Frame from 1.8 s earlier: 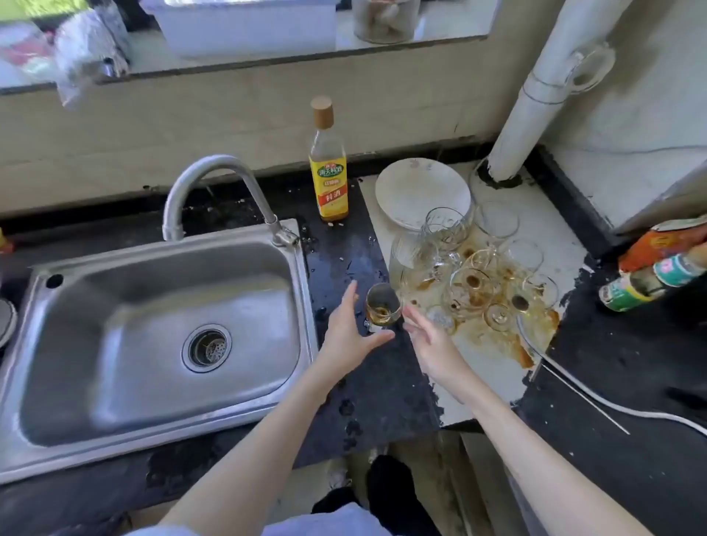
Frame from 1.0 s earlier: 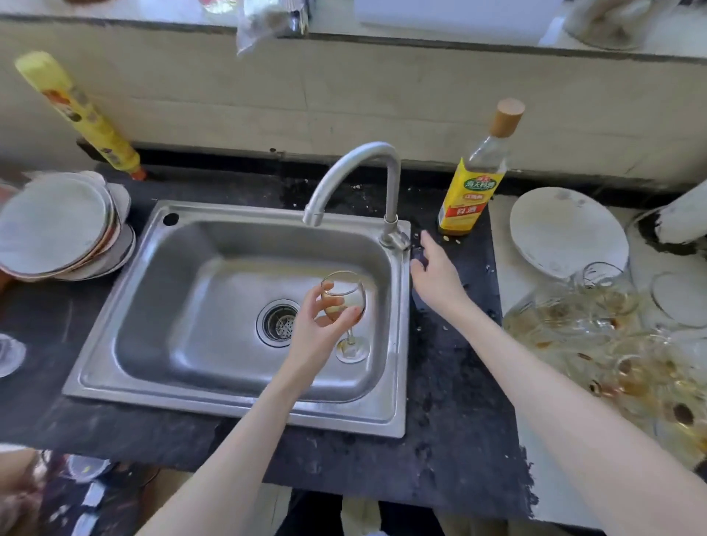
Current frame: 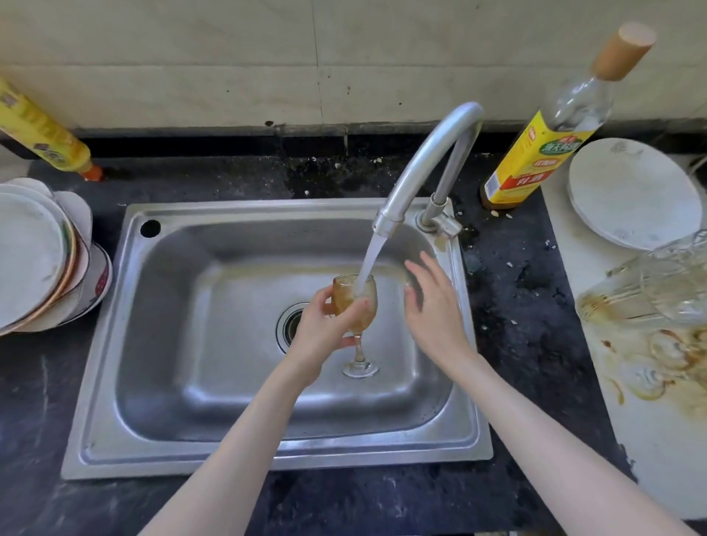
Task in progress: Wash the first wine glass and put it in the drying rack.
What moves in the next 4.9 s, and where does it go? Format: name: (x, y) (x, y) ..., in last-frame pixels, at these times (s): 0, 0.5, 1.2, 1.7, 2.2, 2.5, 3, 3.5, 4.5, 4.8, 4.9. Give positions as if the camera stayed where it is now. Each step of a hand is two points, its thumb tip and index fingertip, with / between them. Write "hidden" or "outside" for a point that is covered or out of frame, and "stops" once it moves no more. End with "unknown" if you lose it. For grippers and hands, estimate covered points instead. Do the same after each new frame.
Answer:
small clear wine glass: (355, 313) (350, 329) (355, 317) (360, 304) (362, 309) (359, 317) (355, 325) (358, 318) (325, 290) stops
left hand: (367, 302)/(353, 291) (354, 303)/(359, 319) (335, 262)/(349, 259) (370, 275)/(361, 252) (374, 276)/(366, 272) (351, 265)/(352, 270) (363, 277)/(353, 265) (364, 272)/(358, 259) (305, 255)/(333, 277) (310, 271)/(339, 295) (311, 269)/(344, 300)
right hand: (409, 284)/(407, 257) (361, 314)/(357, 313) (376, 273)/(345, 327) (384, 270)/(349, 318) (376, 273)/(355, 326) (370, 280)/(335, 332) (370, 275)/(365, 330) (374, 275)/(364, 329) (362, 271)/(341, 285) (334, 286)/(339, 276) (337, 279)/(350, 280)

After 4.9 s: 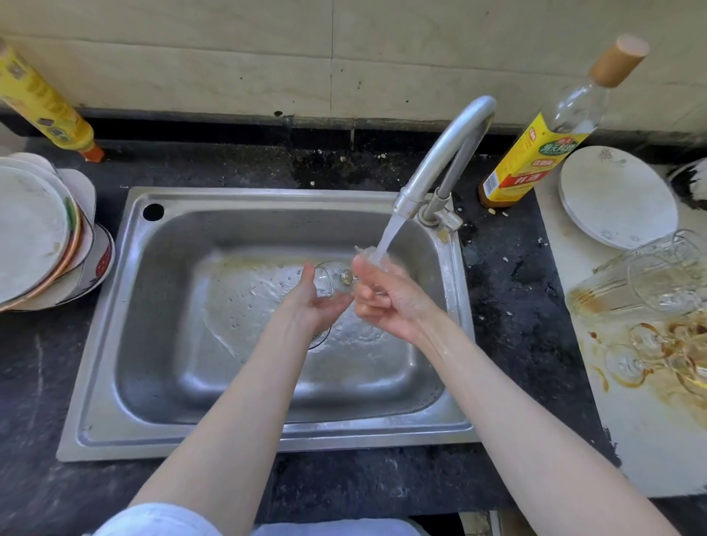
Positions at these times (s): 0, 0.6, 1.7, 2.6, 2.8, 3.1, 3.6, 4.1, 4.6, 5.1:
small clear wine glass: (337, 280) (343, 279) (363, 262) (389, 262) (387, 271) (375, 270) (377, 291) (377, 295) (376, 294) (375, 289)
left hand: (317, 257)/(347, 289) (314, 256)/(325, 284) (372, 244)/(351, 223) (352, 281)/(375, 274) (365, 293)/(390, 287) (372, 294)/(378, 287) (369, 318)/(390, 318) (359, 319)/(374, 320) (374, 308)/(365, 302) (362, 312)/(358, 302)
right hand: (350, 263)/(362, 264) (375, 259)/(367, 269) (356, 291)/(357, 267) (375, 270)/(384, 237) (390, 294)/(374, 255) (381, 251)/(373, 263) (380, 246)/(356, 284) (387, 243)/(353, 296) (376, 259)/(356, 289) (366, 277)/(362, 274)

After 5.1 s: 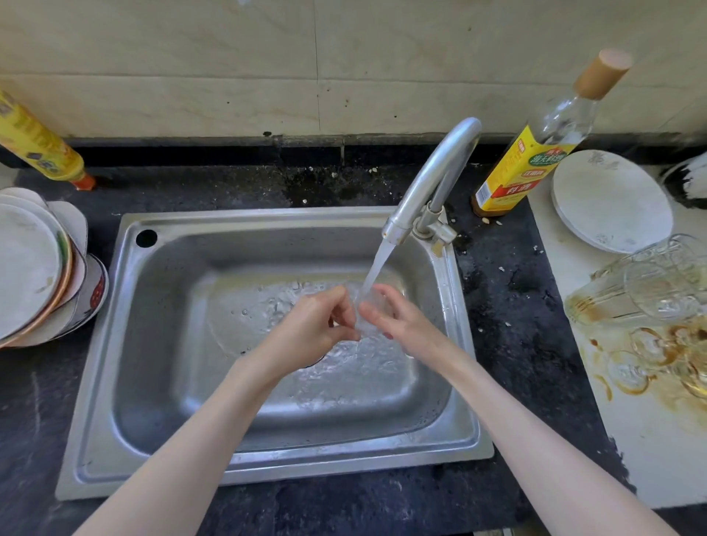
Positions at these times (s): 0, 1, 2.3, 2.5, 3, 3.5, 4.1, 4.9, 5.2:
small clear wine glass: (370, 309) (380, 318) (378, 310) (380, 312) (377, 312) (379, 311) (377, 302) (379, 270) (365, 261)
left hand: (358, 334)/(353, 325) (354, 333)/(366, 333) (350, 327)/(359, 324) (366, 335)/(372, 329) (371, 338)/(370, 333) (381, 323)/(350, 308) (380, 315)/(361, 312) (385, 288)/(368, 287) (365, 256)/(355, 267)
right hand: (360, 298)/(357, 294) (384, 271)/(369, 331) (379, 268)/(352, 318) (385, 264)/(362, 318) (386, 266)/(357, 318) (392, 275)/(381, 325) (399, 279)/(383, 288) (467, 227)/(453, 222) (446, 245)/(424, 247)

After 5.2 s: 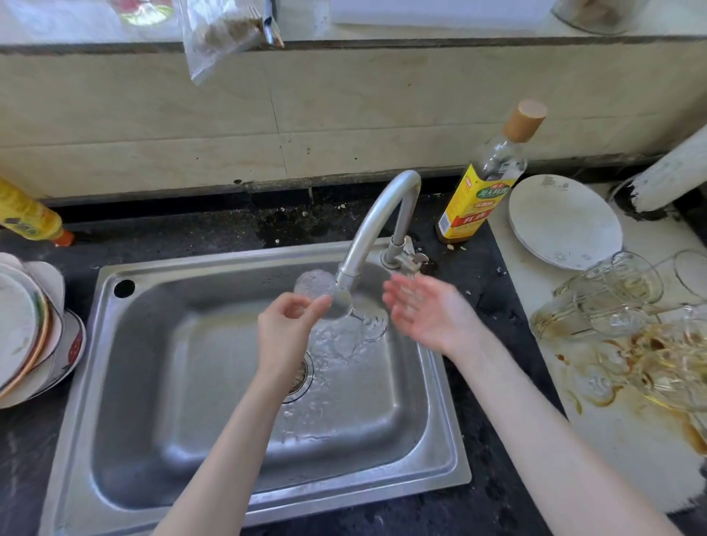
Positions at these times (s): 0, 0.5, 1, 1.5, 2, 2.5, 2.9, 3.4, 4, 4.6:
small clear wine glass: (329, 301) (335, 323) (337, 342) (416, 352) outside hidden hidden hidden hidden hidden
left hand: (329, 296)/(320, 307) (310, 326)/(318, 343) (315, 349)/(325, 369) (354, 376)/(348, 331) outside unknown
right hand: (406, 278)/(386, 281) (352, 313)/(347, 311) (355, 328)/(342, 332) (413, 360)/(407, 358) outside unknown

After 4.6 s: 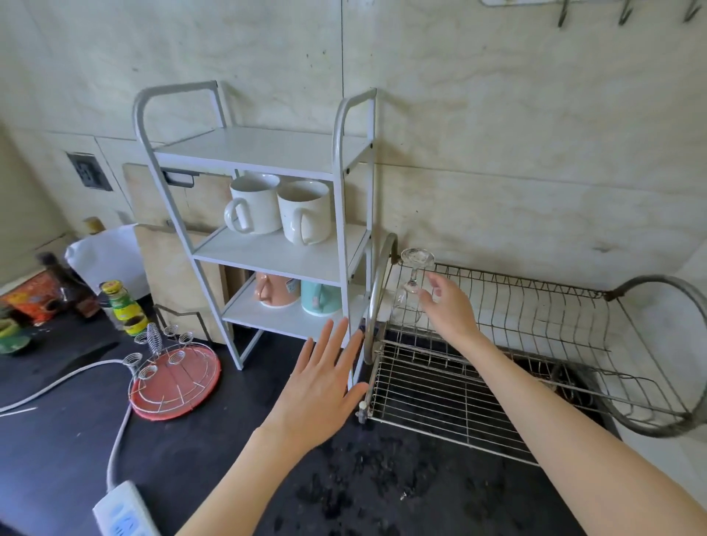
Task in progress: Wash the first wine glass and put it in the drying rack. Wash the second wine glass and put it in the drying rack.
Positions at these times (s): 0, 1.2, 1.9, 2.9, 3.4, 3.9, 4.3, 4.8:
left hand: (375, 388)/(360, 320) outside outside outside outside outside outside outside
right hand: (417, 288)/(425, 271) outside outside outside outside outside outside outside

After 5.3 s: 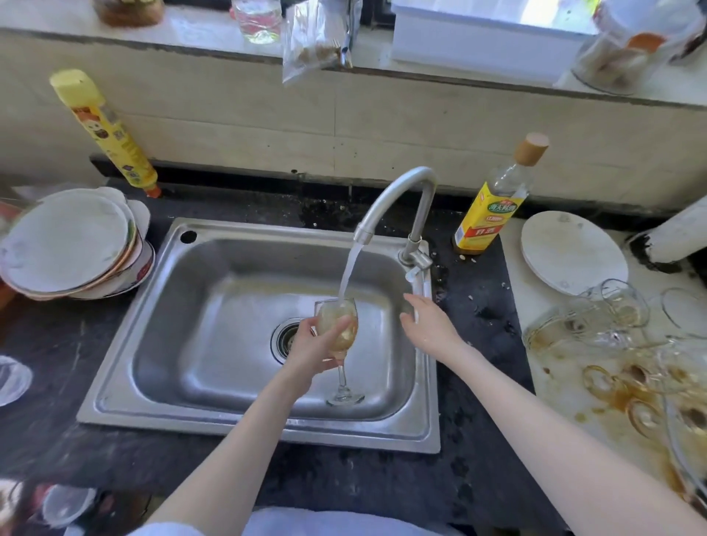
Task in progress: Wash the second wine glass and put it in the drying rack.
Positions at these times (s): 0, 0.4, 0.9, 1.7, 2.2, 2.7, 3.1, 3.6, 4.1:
taller clear wine glass: (337, 335) (341, 332) (327, 292) (339, 302) (336, 295) (337, 290) stops
left hand: (351, 318)/(331, 322) (336, 308)/(355, 336) (314, 268)/(322, 293) (361, 317)/(334, 292) (324, 279)/(323, 299) (333, 253)/(330, 278) (320, 253)/(324, 262) (302, 263)/(326, 278) (314, 253)/(330, 266)
right hand: (403, 312)/(405, 291) (390, 324)/(386, 327) (376, 297)/(367, 304) (358, 294)/(346, 287) (350, 288)/(340, 308) (343, 266)/(323, 295) (357, 269)/(326, 299) (346, 265)/(328, 291) (351, 274)/(331, 308)

